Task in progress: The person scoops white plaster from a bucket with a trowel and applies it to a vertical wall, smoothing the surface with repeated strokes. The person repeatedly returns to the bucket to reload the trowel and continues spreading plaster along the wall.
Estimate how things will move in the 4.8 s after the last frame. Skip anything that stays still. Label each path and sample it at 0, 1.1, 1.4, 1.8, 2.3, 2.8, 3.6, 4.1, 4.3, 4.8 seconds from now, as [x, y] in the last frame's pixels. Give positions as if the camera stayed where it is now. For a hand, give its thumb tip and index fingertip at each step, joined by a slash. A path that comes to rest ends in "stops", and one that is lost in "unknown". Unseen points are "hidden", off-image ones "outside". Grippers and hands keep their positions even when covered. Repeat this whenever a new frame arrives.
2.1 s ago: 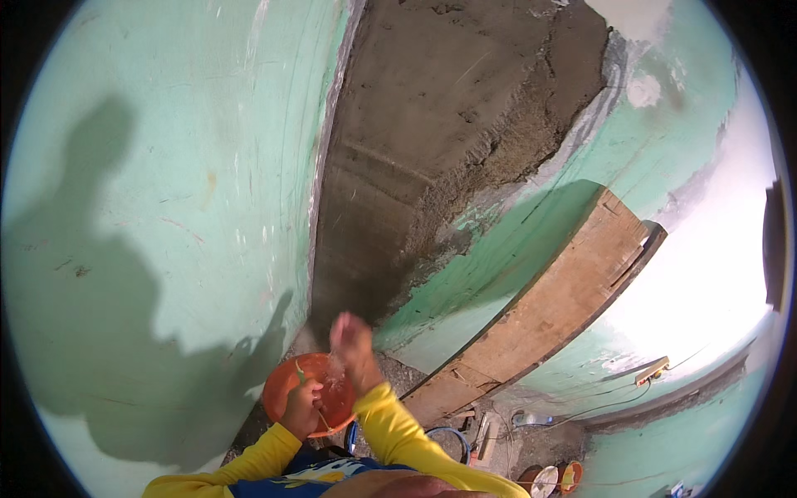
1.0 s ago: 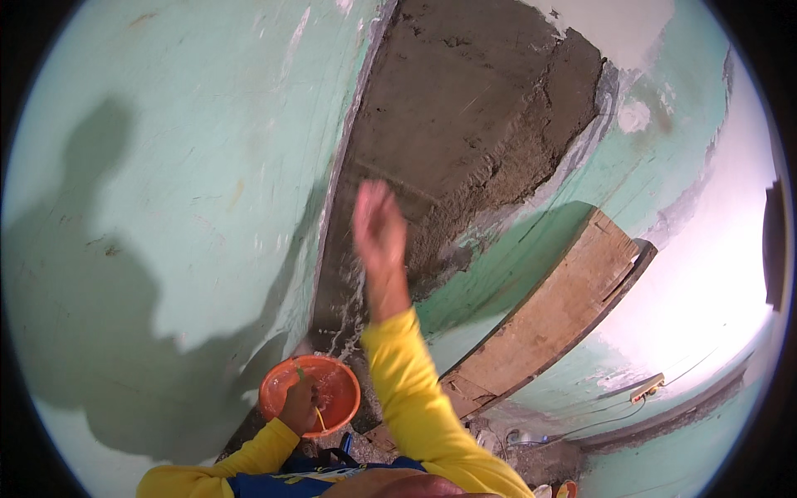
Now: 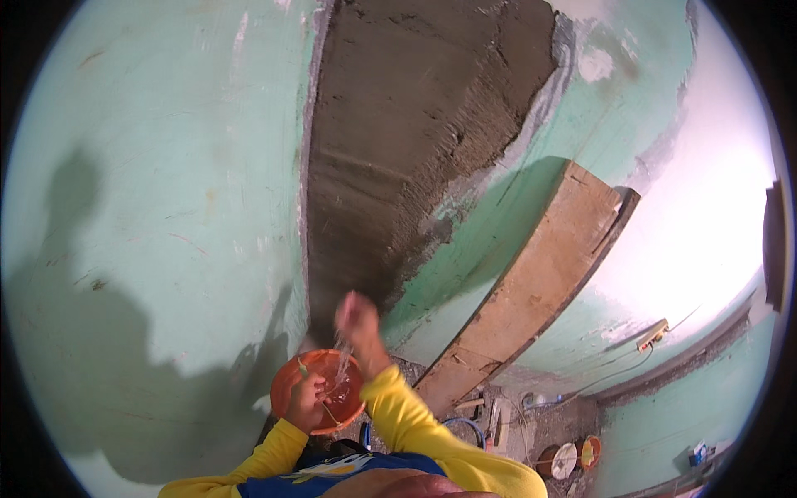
orange water bucket: [319, 391] [292, 421] [304, 421] [325, 421] [363, 437] [376, 461] [319, 467] [306, 463] [304, 463] [311, 465]
left hand: [312, 376]/[312, 378] [280, 418]/[278, 419] [290, 420]/[284, 423] [314, 426]/[311, 428] [337, 434]/[333, 437] [333, 458]/[331, 464] [303, 475]/[302, 477] [296, 473]/[292, 473] [292, 469]/[289, 469] [311, 443]/[309, 441]
right hand: [348, 291]/[348, 294] [407, 342]/[395, 346] [402, 367]/[401, 357] [450, 470]/[454, 468] outside outside outside outside outside outside

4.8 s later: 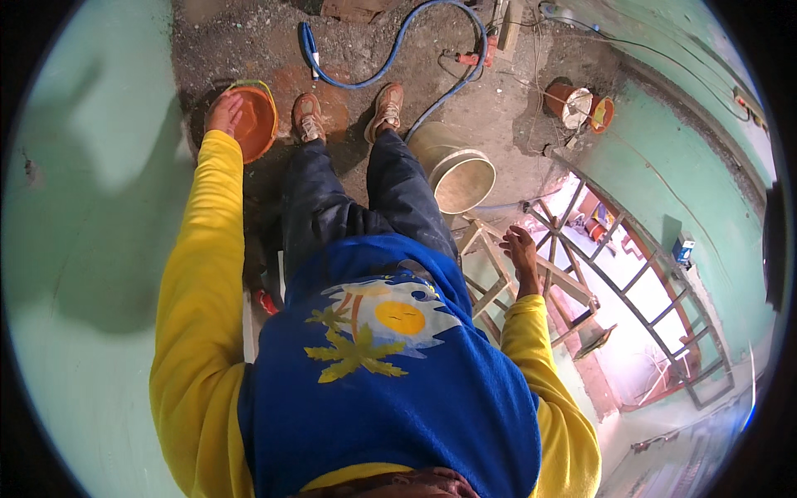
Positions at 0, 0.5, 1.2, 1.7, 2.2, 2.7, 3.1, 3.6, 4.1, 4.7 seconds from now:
left hand: [229, 97]/[230, 93] [237, 115]/[243, 123] [495, 49]/[492, 44] [555, 117]/[552, 110] [605, 101]/[603, 85] [604, 67]/[593, 59] [604, 87]/[594, 77] [621, 111]/[611, 94] [613, 97]/[613, 74] [610, 98]/[611, 78]
right hand: [509, 233]/[509, 228] [521, 214]/[520, 214] [529, 220]/[531, 216] [527, 220]/[525, 220] [632, 274]/[632, 265] [546, 206]/[540, 203] [556, 217]/[551, 215] [588, 175]/[583, 173] [598, 93]/[594, 97] [616, 133]/[610, 132]

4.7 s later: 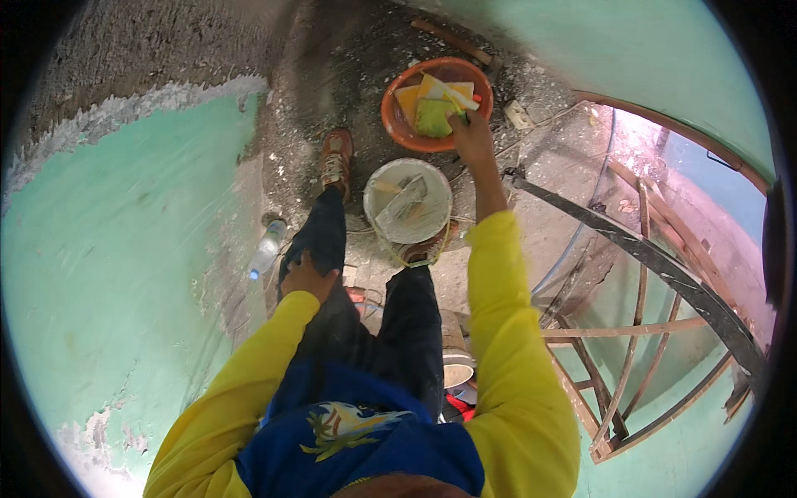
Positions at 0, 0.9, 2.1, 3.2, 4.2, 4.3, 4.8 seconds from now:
orange bucket with sponges: [436, 105] [527, 273] [516, 265] stops
white plaster bucket: [407, 200] [407, 200] [419, 178] [425, 102] stops
large rectangular plastering trowel: [403, 202] [403, 202] [403, 202] [433, 119] [451, 183] [451, 194] [471, 194]
small wooden-handled trowel: [391, 189] [391, 189] [391, 189] [391, 189] [412, 137] [414, 131] [425, 103]
left hand: [334, 274]/[301, 249] [345, 277]/[319, 250] [425, 194]/[406, 191] [404, 189]/[403, 186] [416, 117]/[410, 119] [431, 119]/[422, 124] [413, 133]/[405, 129]
right hand: [453, 116]/[459, 116] [544, 300]/[539, 304] [491, 350]/[494, 350] [446, 117]/[460, 108] [467, 170]/[457, 160] [473, 175]/[460, 165] [487, 177]/[475, 166]

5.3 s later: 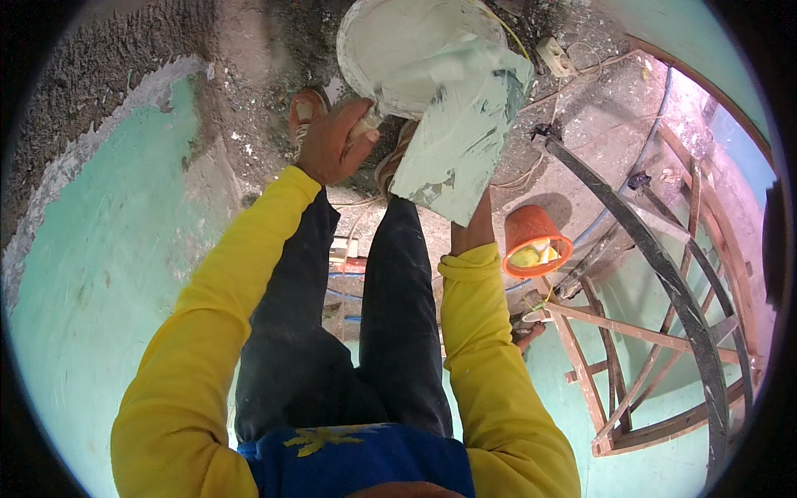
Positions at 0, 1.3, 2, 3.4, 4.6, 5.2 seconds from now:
small wooden-handled trowel: [417, 85] [415, 73] hidden [401, 82] stops
left hand: [375, 135]/[371, 102] [402, 113]/[397, 105] [162, 397]/[152, 377] unknown

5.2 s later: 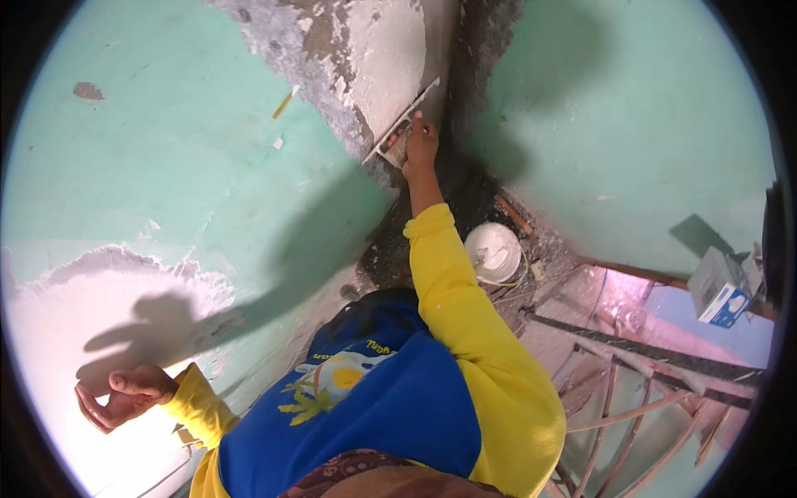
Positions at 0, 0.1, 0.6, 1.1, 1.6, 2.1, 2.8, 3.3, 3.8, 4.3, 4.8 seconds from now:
large rectangular plastering trowel: [401, 122] [401, 118] [385, 26] [541, 135] [513, 309] [495, 348] [506, 325] [492, 291] [502, 280] [508, 280] [463, 178]
left hand: [107, 381]/[81, 388] [109, 382]/[83, 388] [118, 382]/[93, 388] [147, 394]/[112, 365] [446, 254]/[438, 250] [480, 265]/[471, 260] [468, 256]/[468, 248] [465, 269]/[470, 258] [457, 274]/[458, 263] [469, 261]/[468, 253] [220, 318]/[202, 318]
right hand: [417, 111]/[412, 121] [417, 107]/[412, 118] [409, 3]/[404, 21] [571, 132]/[556, 103] [515, 306]/[510, 302] [501, 343]/[495, 341] [512, 322]/[506, 319] [488, 293]/[481, 292] [493, 287]/[486, 283] [503, 282]/[495, 277] [466, 182]/[449, 173]

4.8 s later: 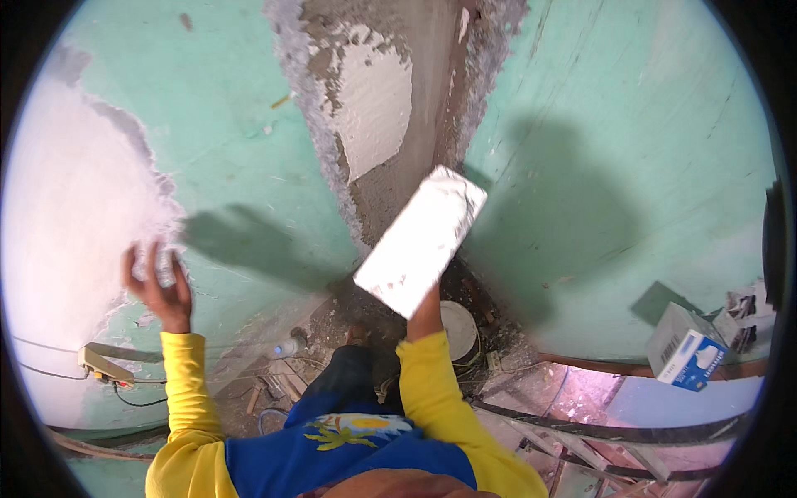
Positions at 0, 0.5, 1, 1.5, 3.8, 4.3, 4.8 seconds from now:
large rectangular plastering trowel: [421, 240] [386, 139] [372, 88] outside hidden outside [389, 132]
left hand: [169, 255]/[156, 240] [49, 261]/[35, 269] unknown
right hand: [423, 244]/[410, 234] [408, 133]/[392, 116] [401, 71]/[391, 74] outside unknown

